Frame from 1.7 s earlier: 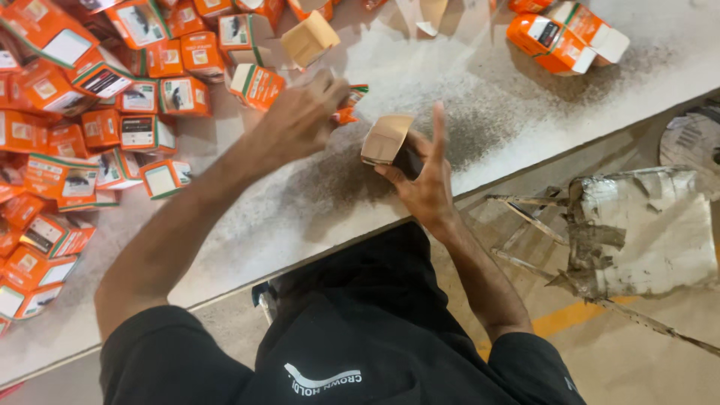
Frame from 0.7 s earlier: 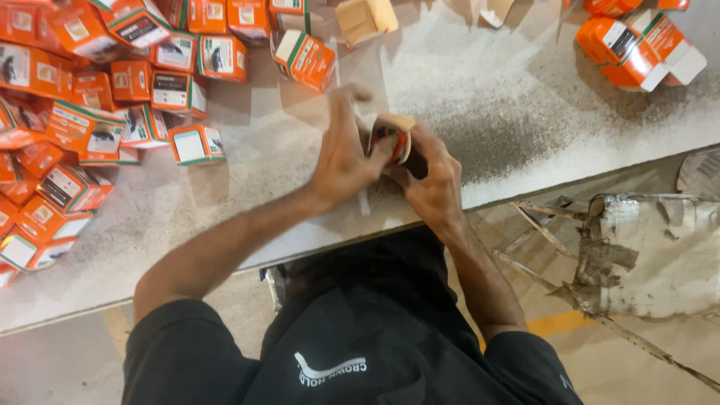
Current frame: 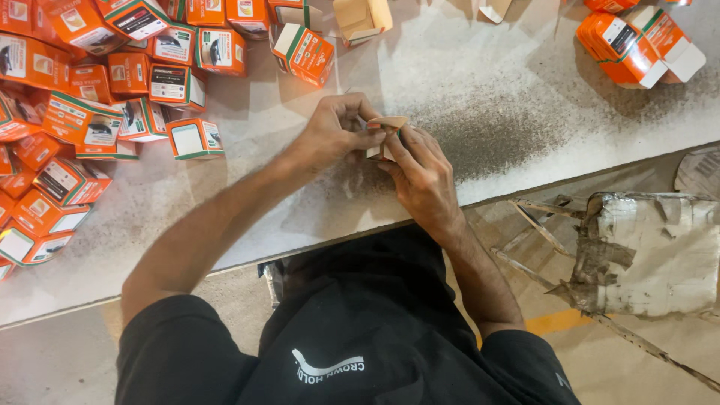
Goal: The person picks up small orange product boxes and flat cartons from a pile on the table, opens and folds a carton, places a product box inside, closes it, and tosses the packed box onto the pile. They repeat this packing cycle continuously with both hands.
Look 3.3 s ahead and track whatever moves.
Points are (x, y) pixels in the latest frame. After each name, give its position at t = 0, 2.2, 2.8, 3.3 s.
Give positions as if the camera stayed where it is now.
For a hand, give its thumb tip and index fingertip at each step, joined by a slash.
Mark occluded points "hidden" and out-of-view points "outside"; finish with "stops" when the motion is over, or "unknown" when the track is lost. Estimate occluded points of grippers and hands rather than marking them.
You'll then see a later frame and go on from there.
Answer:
orange carton: (386, 137) (176, 13) stops
orange carton: (361, 19) (419, 123) (396, 129) (388, 129)
left hand: (383, 137)/(382, 128) (445, 28)/(447, 6) (381, 155)/(383, 131) (386, 123)/(386, 113)
right hand: (382, 162)/(386, 129) (397, 147)/(430, 108) (384, 158)/(403, 117) (378, 157)/(403, 122)

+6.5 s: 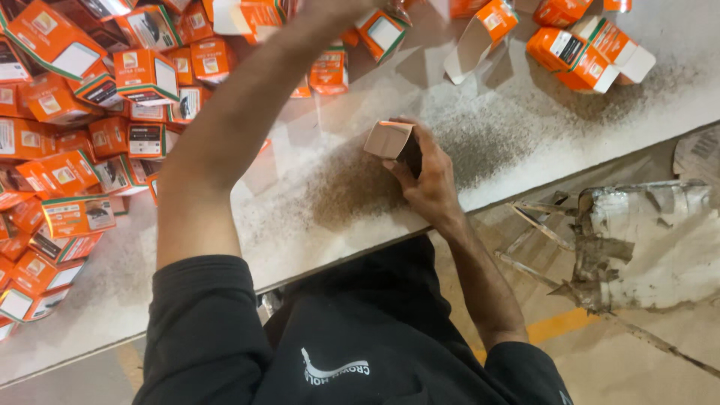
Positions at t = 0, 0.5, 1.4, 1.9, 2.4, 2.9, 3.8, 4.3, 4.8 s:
orange carton: (393, 143) (373, 169) (366, 168) (360, 163) (362, 162) (367, 166) (323, 116) (290, 81) (290, 81)
orange carton: (299, 85) (299, 85) (299, 85) (299, 85) (299, 85) (299, 85) (299, 85) (419, 145) (400, 161)
orange product packet: hidden (382, 170) (376, 160) (367, 157) hidden hidden hidden hidden hidden
left hand: (382, 18)/outside (377, 192)/(370, 181) (365, 151)/(370, 136) (346, 164)/(370, 145) (363, 149)/(371, 133) (369, 177)/(373, 166) (283, 92)/(280, 70) (418, 65)/(427, 38) (419, 67)/(422, 32)
right hand: (386, 161)/(400, 120) (381, 180)/(380, 143) (374, 182)/(392, 141) (379, 176)/(374, 142) (377, 177)/(377, 158) (381, 176)/(396, 154) (361, 179)/(388, 122) (404, 164)/(435, 125) (385, 183)/(405, 144)

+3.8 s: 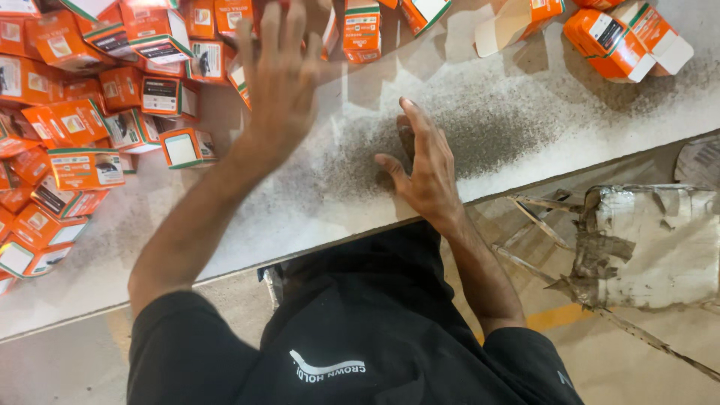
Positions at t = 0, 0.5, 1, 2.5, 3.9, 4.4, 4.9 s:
orange carton: (358, 79) (327, 37) stops
orange carton: (323, 34) (449, 120) (426, 137) (396, 132) hidden hidden hidden
orange carton: (423, 12) (423, 12) (423, 12) (423, 12) (423, 12) (447, 95) (422, 129)
left hand: (304, 58)/(304, 33) (445, 41)/(458, 12) (449, 41)/(458, 2) (374, 124)/(382, 121) (309, 56)/(316, 30) unknown
right hand: (376, 157)/(411, 98) (421, 144)/(459, 105) (400, 163)/(425, 123) (382, 159)/(396, 125) (399, 44)/outside (432, 120)/(464, 79) (397, 151)/(423, 116)

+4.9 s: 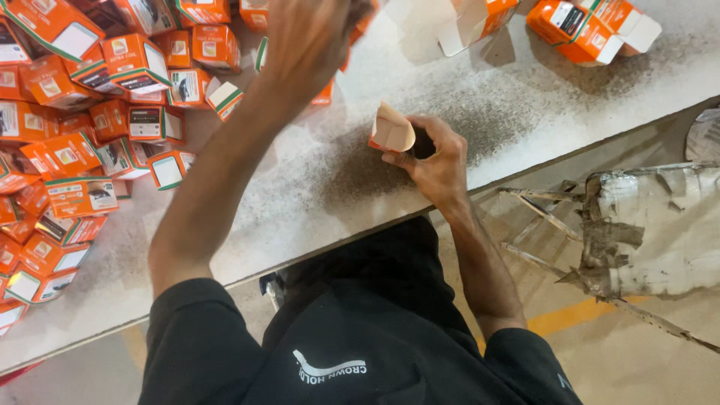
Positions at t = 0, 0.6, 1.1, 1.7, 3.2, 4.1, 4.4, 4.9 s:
orange carton: (393, 132) (369, 146) (364, 137) (363, 136) (365, 144) hidden hidden hidden
orange carton: (323, 92) (323, 92) (323, 92) (323, 92) (323, 92) (465, 82) (440, 84) (398, 119)
orange product packet: (359, 25) (369, 147) (364, 137) (365, 141) hidden hidden hidden hidden
left hand: (355, 33)/(355, 8) (363, 153)/(372, 135) (376, 143)/(367, 127) (360, 128)/(374, 122) (363, 173)/(363, 159) (419, 102)/(454, 49) (405, 24)/(411, 0) (392, 75)/(396, 23)
right hand: (381, 156)/(403, 120) (368, 164)/(378, 130) (365, 165)/(387, 125) (375, 157)/(373, 129) (374, 162)/(392, 110) (447, 110)/(461, 80) (414, 128)/(440, 92) (386, 151)/(398, 113)

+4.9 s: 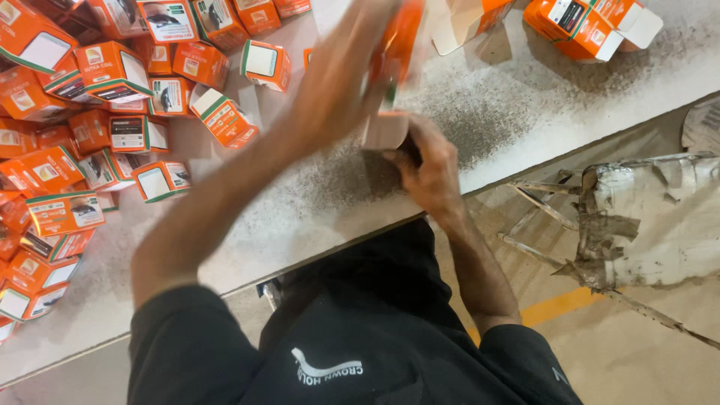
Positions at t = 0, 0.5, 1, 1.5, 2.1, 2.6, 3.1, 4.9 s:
orange carton: (388, 133) (371, 139) (366, 140) (359, 145) (364, 149) (377, 144) (375, 140) hidden
orange carton: hidden (349, 36) (349, 36) (349, 36) (349, 36) (349, 36) (349, 36) (395, 127)
orange product packet: (398, 47) (367, 137) (364, 141) (356, 147) hidden hidden hidden hidden
left hand: (383, 74)/(387, 19) (352, 160)/(353, 143) (361, 146)/(344, 116) (342, 149)/(358, 132) (357, 165)/(369, 144) (368, 161)/(373, 147) (359, 162)/(373, 146) (376, 35)/outside
right hand: (380, 151)/(391, 112) (381, 162)/(383, 121) (374, 166)/(385, 122) (373, 162)/(362, 125) (378, 157)/(387, 140) (381, 155)/(399, 135) (377, 154)/(397, 122) (386, 137)/(404, 111)

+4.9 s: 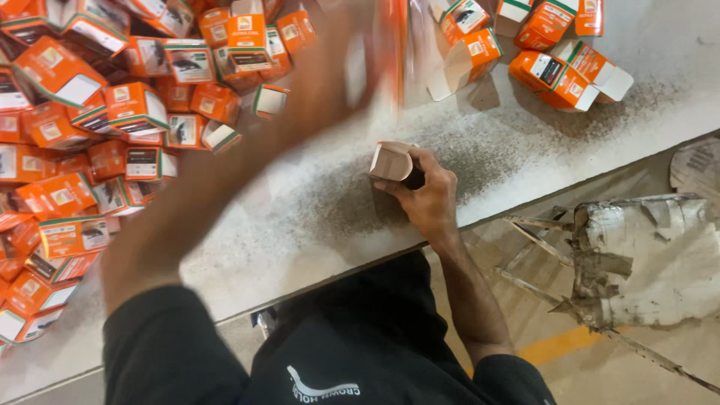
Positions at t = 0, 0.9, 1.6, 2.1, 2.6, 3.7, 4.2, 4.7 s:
orange carton: (393, 164) (388, 168) (374, 166) (381, 172) (379, 172) hidden hidden hidden
orange carton: hidden hidden hidden hidden hidden (420, 120) (414, 127) (434, 87)
orange product packet: (393, 47) (389, 166) (371, 167) hidden hidden hidden hidden hidden
left hand: (377, 84)/(383, 48) (379, 168)/(374, 150) (360, 170)/(378, 153) (363, 175)/(379, 156) (367, 187)/(369, 177) unknown
right hand: (385, 173)/(402, 150) (374, 185)/(386, 148) (380, 186)/(383, 151) (377, 190)/(390, 162) (378, 188)/(406, 164) (408, 136)/(431, 110) (402, 145)/(427, 101) (411, 109)/(445, 64)

